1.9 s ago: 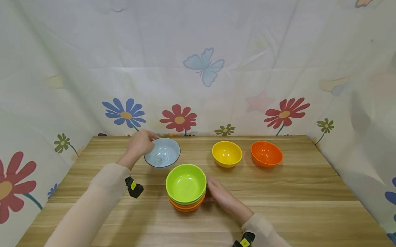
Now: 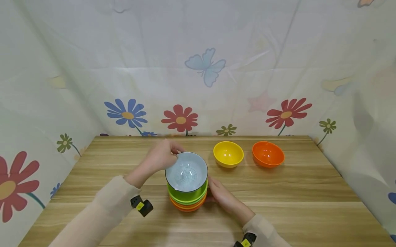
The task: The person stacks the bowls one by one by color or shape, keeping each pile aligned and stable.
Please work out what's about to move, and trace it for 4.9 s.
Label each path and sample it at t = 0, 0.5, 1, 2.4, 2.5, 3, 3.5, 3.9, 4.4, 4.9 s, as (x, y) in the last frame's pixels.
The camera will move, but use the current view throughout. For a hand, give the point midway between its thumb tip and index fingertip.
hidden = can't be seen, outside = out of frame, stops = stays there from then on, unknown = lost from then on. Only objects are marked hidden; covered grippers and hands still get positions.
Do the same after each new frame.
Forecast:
light blue ceramic bowl: (186, 172) (187, 178) stops
left hand: (184, 154) (185, 159) (186, 161) (186, 162) (186, 162) (186, 162) (184, 159) (177, 161) (175, 165) (175, 169)

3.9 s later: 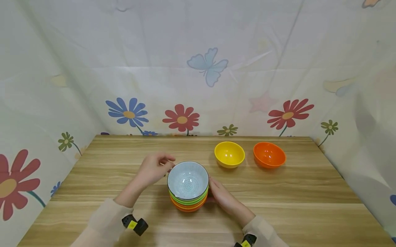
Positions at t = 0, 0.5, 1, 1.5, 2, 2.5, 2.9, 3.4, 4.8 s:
left hand: (178, 161) (176, 165) (176, 169) (177, 172) (177, 175) stops

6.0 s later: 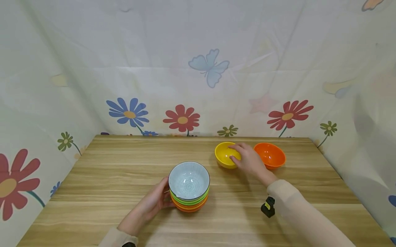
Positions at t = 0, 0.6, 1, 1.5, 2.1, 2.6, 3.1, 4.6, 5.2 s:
right hand: (231, 152) (236, 148) (237, 148) (241, 148) (243, 149) (243, 150) (244, 150) (243, 150) (241, 148)

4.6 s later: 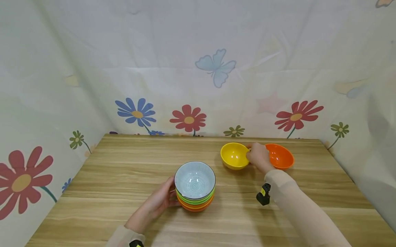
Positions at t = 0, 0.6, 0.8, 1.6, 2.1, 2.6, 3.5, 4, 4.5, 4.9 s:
yellow plastic bowl: (236, 156) (234, 156) (232, 156) (229, 156) (229, 155) (227, 154) (217, 153) (206, 158) (196, 167) (193, 173)
right hand: (250, 150) (247, 148) (246, 148) (240, 146) (240, 145) (236, 141) (226, 137) (215, 141) (206, 148) (202, 154)

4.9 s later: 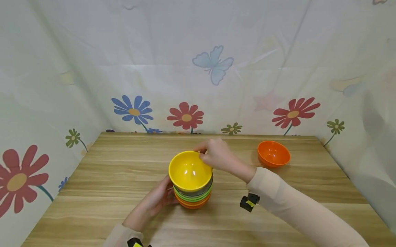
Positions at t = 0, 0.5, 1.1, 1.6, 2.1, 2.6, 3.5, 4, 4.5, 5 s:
right hand: (200, 152) (201, 154) (201, 155) (200, 156) (200, 156) (200, 156) (199, 155) (204, 154) (216, 157) (229, 159)

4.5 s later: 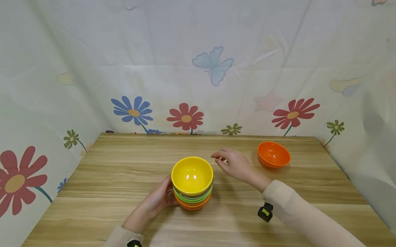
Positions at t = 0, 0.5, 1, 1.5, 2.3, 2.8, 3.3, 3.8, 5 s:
right hand: (216, 158) (229, 160) (242, 158) (254, 152) (272, 148) (279, 147) (284, 149) (286, 152) (288, 152)

